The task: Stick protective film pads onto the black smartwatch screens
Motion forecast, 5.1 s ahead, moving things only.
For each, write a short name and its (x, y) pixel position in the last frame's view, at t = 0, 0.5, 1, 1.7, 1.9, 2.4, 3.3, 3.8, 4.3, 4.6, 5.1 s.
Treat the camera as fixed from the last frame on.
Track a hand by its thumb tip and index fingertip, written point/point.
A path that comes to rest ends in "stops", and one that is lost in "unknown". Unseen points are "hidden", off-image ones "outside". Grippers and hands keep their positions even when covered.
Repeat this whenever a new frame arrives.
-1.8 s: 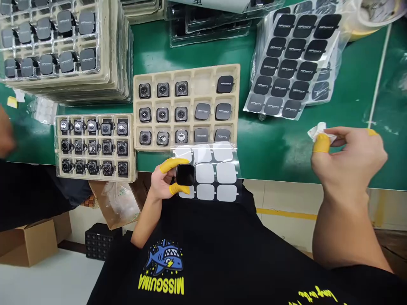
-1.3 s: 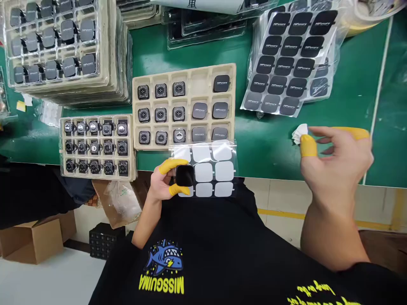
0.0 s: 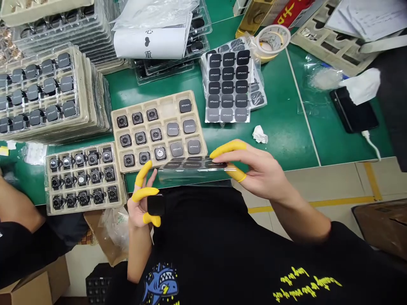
black smartwatch body: (156, 205) (164, 213) (173, 223) (169, 219) (160, 219) (170, 203) (174, 200) (166, 191) (172, 188) stops
clear backing sheet with film pads: (193, 168) (196, 173) (187, 187) (190, 193) (187, 190) (183, 189) (186, 189) (178, 185) (183, 183) (180, 189) (183, 193)
black protective film pad: (215, 164) (215, 191) (215, 200) (213, 188) (207, 180) (201, 181) (198, 178) (195, 191) (182, 202) (165, 190) (164, 192)
left hand: (158, 220)/(156, 193) (159, 236)/(173, 199) (174, 257)/(177, 206) (173, 247)/(170, 203) (166, 244)/(165, 204) (175, 222)/(171, 191) (181, 219)/(172, 188) (172, 206)/(164, 181) (177, 210)/(167, 177) stops
right hand: (220, 164)/(211, 167) (219, 182)/(210, 192) (211, 219)/(198, 173) (200, 192)/(203, 187) (196, 188)/(203, 184) (189, 186)/(200, 184) (200, 175)/(199, 179) (199, 192)/(202, 196) (185, 200)/(195, 199) (167, 194)/(175, 196) (159, 191)/(171, 190)

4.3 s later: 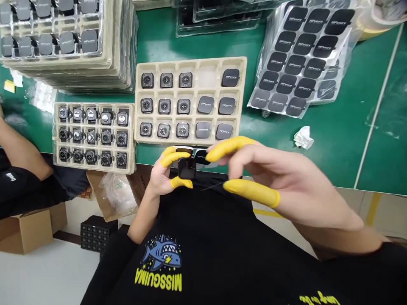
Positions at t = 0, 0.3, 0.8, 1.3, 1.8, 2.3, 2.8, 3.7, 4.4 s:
clear backing sheet with film pads: (202, 165) (198, 170) (199, 175) (199, 177) (198, 176) (198, 175) (197, 176) (193, 181) (181, 157)
black protective film pad: (214, 186) (189, 168) (185, 169) (184, 168) (184, 168) (184, 169) (184, 169) (184, 174) (189, 172)
left hand: (189, 191)/(184, 155) (191, 193)/(185, 157) (191, 193)/(184, 157) (190, 192)/(181, 156) (186, 190)/(180, 157) (185, 191)/(180, 157) (186, 193)/(181, 157) (184, 194)/(182, 161) (183, 180)/(182, 167)
right hand: (222, 184)/(232, 186) (191, 172)/(200, 177) (181, 166)/(194, 169) (178, 167)/(191, 168) (181, 168)/(190, 169) (182, 166)/(191, 169) (183, 167)/(188, 168) (189, 171)/(191, 170) (180, 164)/(186, 173)

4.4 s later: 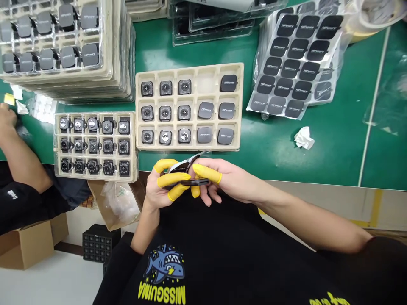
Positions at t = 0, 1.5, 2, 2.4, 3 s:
black smartwatch body: (195, 181) (192, 147) (202, 85) stops
black smartwatch body: (184, 136) (184, 136) (184, 136) (184, 136) (183, 175)
clear backing sheet with film pads: (185, 164) (184, 176) (169, 172) (165, 175) (175, 184)
black protective film pad: (195, 180) (192, 146) (202, 83) stops
left hand: (188, 187)/(187, 175) (172, 169)/(172, 167) (157, 173)/(160, 172) (157, 175)/(166, 173) (184, 185)/(178, 166)
right hand: (185, 173)/(191, 180) (194, 138)/(193, 139) (202, 84)/(202, 76) (181, 140)/(183, 135) (184, 172)/(182, 167)

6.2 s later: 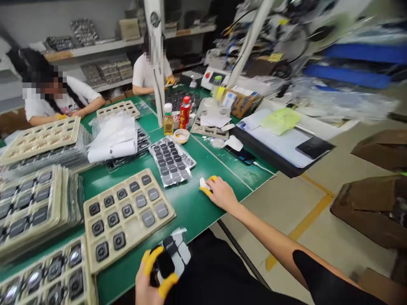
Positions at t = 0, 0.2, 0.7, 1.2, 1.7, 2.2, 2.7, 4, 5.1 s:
black smartwatch body: (165, 264) (162, 271) (163, 279) (159, 282) (160, 279) (157, 277) (152, 279) hidden (154, 280)
crumpled white wipe: (203, 183) (199, 185) (147, 293) (145, 290) (137, 279) (137, 273) (139, 275) (149, 257) (151, 263)
clear backing sheet with film pads: (178, 251) (174, 255) (165, 266) (163, 262) (169, 272) (168, 277) (161, 270) hidden (167, 267)
left hand: (175, 270)/(160, 253) (174, 277)/(158, 255) outside/(161, 261) (171, 302)/(157, 260) outside/(159, 261) outside/(153, 259) outside/(148, 262) unknown
right hand: (201, 187)/(204, 183) (206, 187)/(204, 187) (167, 289)/(154, 293) (166, 285)/(150, 297) (161, 275)/(147, 289) (161, 271)/(143, 282) (163, 268)/(146, 277) (157, 256)/(147, 262) (174, 259)/(153, 268)

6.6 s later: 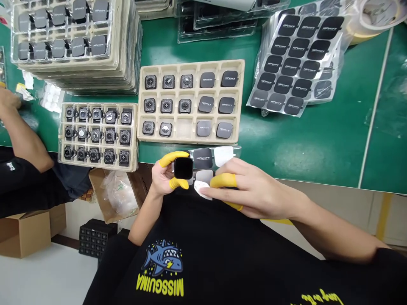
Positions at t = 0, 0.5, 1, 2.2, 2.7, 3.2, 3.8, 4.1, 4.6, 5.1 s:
crumpled white wipe: (202, 189) (195, 169) (212, 170) (204, 172) (196, 165) (211, 169) (197, 164) (213, 164) (193, 177) (217, 167)
clear backing sheet with film pads: (205, 169) (206, 168) (205, 167) (206, 167) (207, 166) (208, 175) (208, 175) (207, 177) stops
left hand: (185, 192)/(185, 156) (191, 197)/(187, 156) (186, 191)/(183, 154) (186, 198)/(188, 158) (192, 197)/(189, 157) (186, 193)/(186, 158) (194, 200)/(190, 161) (187, 203)/(188, 160) (188, 207)/(190, 162) (187, 197)/(185, 159)
right hand: (217, 192)/(200, 192) (215, 174)/(196, 170) (225, 177)/(208, 176) (215, 176)/(200, 176) (206, 174)/(191, 175) (221, 178)/(199, 181) (213, 172)/(196, 171) (227, 172)/(207, 176) (208, 184)/(192, 183) (231, 172)/(211, 174)

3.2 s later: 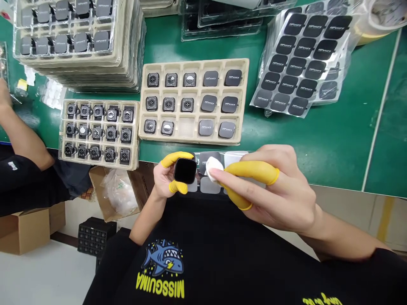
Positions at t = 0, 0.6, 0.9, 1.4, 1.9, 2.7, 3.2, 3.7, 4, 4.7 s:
black smartwatch body: (184, 170) (190, 172) (186, 172) (186, 173) (185, 171) (183, 173) (187, 174) (184, 171) (182, 170) (172, 167)
crumpled white wipe: (214, 168) (199, 162) (216, 163) (195, 176) (220, 166) (208, 171) (195, 182) (191, 163) (202, 167) (268, 132)
clear backing sheet with film pads: (211, 174) (210, 174) (209, 176) (208, 179) (209, 179) (210, 185) (209, 181) (203, 180) (203, 180) (197, 174)
left hand: (187, 192)/(188, 157) (195, 199)/(192, 160) (188, 202)/(190, 159) (189, 206)/(192, 161) (189, 196)/(187, 158) (185, 197)/(185, 159) (189, 204)/(192, 162) (188, 196)/(185, 159) (183, 197)/(184, 158) (174, 190)/(173, 155)
right hand: (224, 177)/(201, 180) (215, 171)/(198, 170) (230, 171)/(209, 175) (210, 183)/(194, 182) (234, 172)/(214, 173) (222, 176)/(202, 180) (209, 187)/(195, 189) (208, 169)/(188, 168) (218, 172)/(198, 172) (270, 139)/(262, 135)

